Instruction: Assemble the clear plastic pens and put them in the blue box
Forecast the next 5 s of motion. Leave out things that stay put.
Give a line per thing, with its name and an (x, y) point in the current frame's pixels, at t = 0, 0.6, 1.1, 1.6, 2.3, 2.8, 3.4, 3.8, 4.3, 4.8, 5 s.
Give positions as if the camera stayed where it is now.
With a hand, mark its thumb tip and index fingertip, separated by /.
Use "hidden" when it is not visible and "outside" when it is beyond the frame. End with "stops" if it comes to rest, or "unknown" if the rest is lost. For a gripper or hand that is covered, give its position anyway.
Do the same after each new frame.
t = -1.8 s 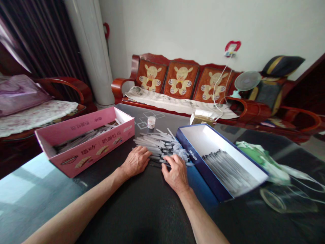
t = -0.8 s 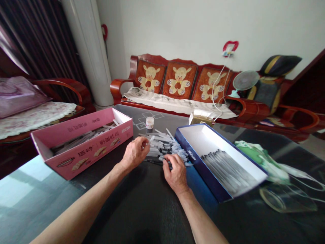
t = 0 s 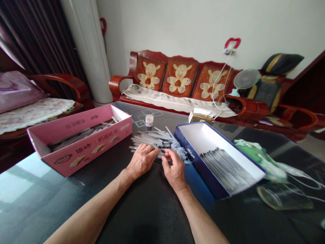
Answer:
clear plastic pen: (159, 153) (144, 148) (144, 148) hidden hidden hidden hidden hidden hidden hidden hidden
left hand: (156, 154)/(160, 150) (150, 147)/(153, 143) (151, 147)/(153, 143) (155, 153)/(158, 149) (157, 153)/(161, 148) (151, 149)/(155, 143) (149, 148)/(153, 143) (152, 151)/(157, 146) stops
right hand: (165, 157)/(164, 152) (166, 160)/(165, 161) (168, 155)/(166, 155) (169, 154)/(166, 154) (175, 149)/(176, 147) (182, 150)/(180, 147) (162, 166)/(157, 156) (174, 178)/(168, 169) (164, 160)/(162, 160) (165, 154)/(163, 154) (165, 147)/(164, 146)

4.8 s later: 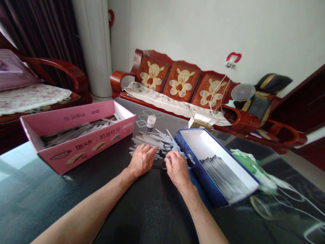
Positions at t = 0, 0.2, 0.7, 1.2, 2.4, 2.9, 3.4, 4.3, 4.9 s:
left hand: (154, 153)/(158, 148) (155, 153)/(159, 148) (155, 154)/(160, 149) (157, 156)/(160, 152) (158, 156)/(161, 151) (158, 156)/(161, 152) (158, 157)/(162, 153) (158, 158)/(163, 153) (156, 153)/(161, 146)
right hand: (167, 158)/(165, 158) (169, 151)/(167, 149) (165, 152)/(163, 149) (164, 154)/(162, 151) (162, 155)/(161, 153) (164, 155)/(162, 153) (164, 155)/(162, 158) (165, 154)/(163, 162) (163, 149)/(159, 157)

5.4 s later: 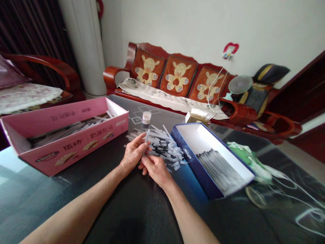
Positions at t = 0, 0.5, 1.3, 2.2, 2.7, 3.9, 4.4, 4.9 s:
clear plastic pen: (147, 139) (148, 145) (155, 149) (156, 152) (156, 151) (216, 157) (212, 156) hidden
translucent pen cap: hidden (170, 163) (162, 148) (159, 150) (158, 150) (228, 146) (228, 155) hidden
left hand: (149, 143)/(146, 134) (151, 148)/(152, 144) (153, 152)/(157, 146) (155, 154)/(153, 154) (154, 153)/(153, 151) (148, 148)/(152, 140) (148, 149)/(152, 140) (144, 145)/(147, 140)
right hand: (142, 157)/(140, 167) (172, 166)/(171, 168) (166, 146)/(166, 146) (162, 147)/(163, 148) (160, 148)/(160, 149) (220, 151)/(223, 140) (221, 156)/(223, 154) (209, 177)/(209, 181)

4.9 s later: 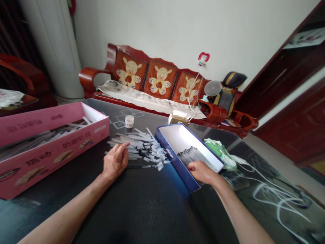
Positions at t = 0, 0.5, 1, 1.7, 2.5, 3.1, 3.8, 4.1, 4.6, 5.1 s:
clear plastic pen: hidden (115, 141) (117, 147) (119, 145) (131, 147) (136, 153) (140, 153) (135, 150) stops
left hand: (125, 149)/(129, 144) (118, 145)/(120, 143) (126, 147)/(126, 153) (121, 142)/(124, 137) (133, 150)/(137, 145) (137, 155)/(141, 152) (138, 158)/(142, 149) (134, 155)/(139, 148) (135, 157)/(140, 150) (136, 157)/(140, 151)
right hand: (188, 171)/(188, 175) (140, 158)/(138, 155) (144, 157)/(143, 157) (144, 166)/(142, 168) (159, 147)/(159, 141) (164, 144)/(160, 144) (148, 153)/(144, 150) (152, 158)/(148, 155) (151, 159)/(148, 160) (148, 164)/(146, 165)

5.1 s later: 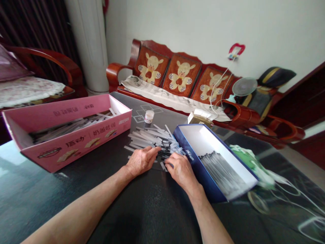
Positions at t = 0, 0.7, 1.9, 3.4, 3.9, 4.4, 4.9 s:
clear plastic pen: (155, 149) (156, 150) (161, 152) (163, 155) stops
left hand: (156, 154)/(161, 149) (156, 154)/(161, 149) (160, 158)/(162, 153) (162, 160)/(162, 157) stops
right hand: (167, 163)/(165, 164) (170, 160)/(165, 159) (169, 154)/(165, 151) (168, 155)/(166, 163) (168, 156)/(165, 161) (167, 158)/(164, 158) (165, 157)/(163, 162)

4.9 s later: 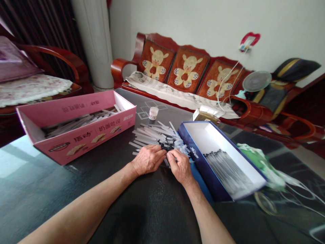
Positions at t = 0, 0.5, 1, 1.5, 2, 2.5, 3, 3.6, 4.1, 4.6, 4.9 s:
clear plastic pen: (166, 153) (159, 144) (163, 144) (169, 151) (165, 147) (170, 142) (175, 144) (172, 147) (172, 150) (175, 150) (178, 152)
translucent pen cap: hidden (173, 153) (174, 146) (178, 145) (174, 150) (176, 145) (181, 145) (178, 147) (177, 150) hidden hidden
left hand: (166, 157)/(166, 155) (159, 147)/(161, 142) (158, 148)/(165, 146) (167, 155)/(170, 153) (162, 149)/(166, 145) (167, 146)/(170, 140) (170, 150)/(176, 144) (171, 150)/(172, 146) (173, 152)/(170, 154) (173, 152)/(175, 142) (173, 154)/(180, 145)
right hand: (169, 154)/(166, 159) (174, 154)/(173, 156) (176, 150)/(173, 146) (183, 144)/(182, 142) (172, 151)/(172, 149) (175, 150)/(173, 146) (185, 147)/(184, 144) (179, 150)/(179, 147) (179, 149)/(180, 148) (178, 152)/(174, 149) (182, 153)/(178, 153)

